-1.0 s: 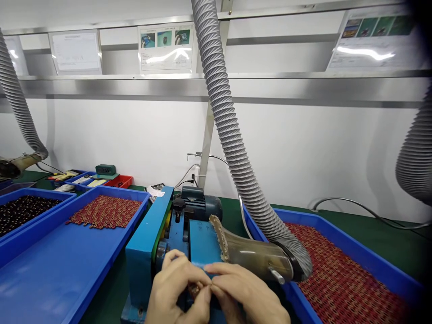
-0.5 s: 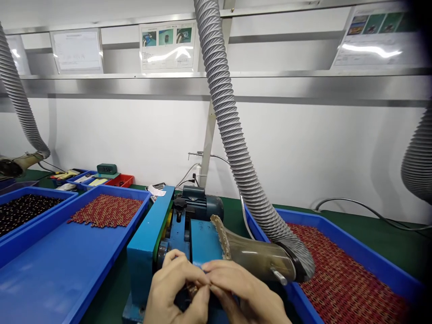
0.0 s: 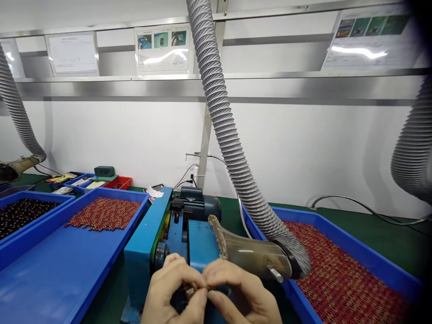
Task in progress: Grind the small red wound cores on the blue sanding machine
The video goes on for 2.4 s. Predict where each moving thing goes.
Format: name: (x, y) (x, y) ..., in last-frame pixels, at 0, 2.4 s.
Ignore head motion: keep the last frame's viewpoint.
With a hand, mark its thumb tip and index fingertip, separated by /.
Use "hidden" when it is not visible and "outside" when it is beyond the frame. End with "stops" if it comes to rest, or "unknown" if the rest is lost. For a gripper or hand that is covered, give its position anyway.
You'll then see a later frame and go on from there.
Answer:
small red wound core: (191, 291) (191, 270)
left hand: (194, 279)/(203, 296) (189, 267)/(193, 268)
right hand: (209, 288)/(206, 290) (191, 266)/(191, 256)

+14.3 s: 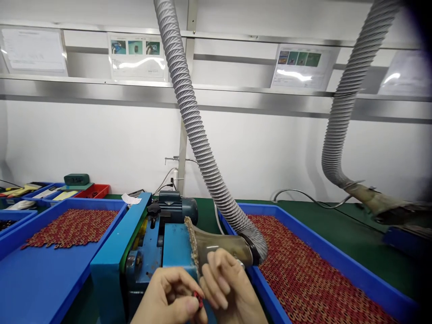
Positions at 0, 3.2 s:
small red wound core: (198, 299) (168, 276)
left hand: (200, 298)/(200, 298) (172, 271)/(172, 271)
right hand: (218, 258)/(211, 278) (220, 302)/(218, 317)

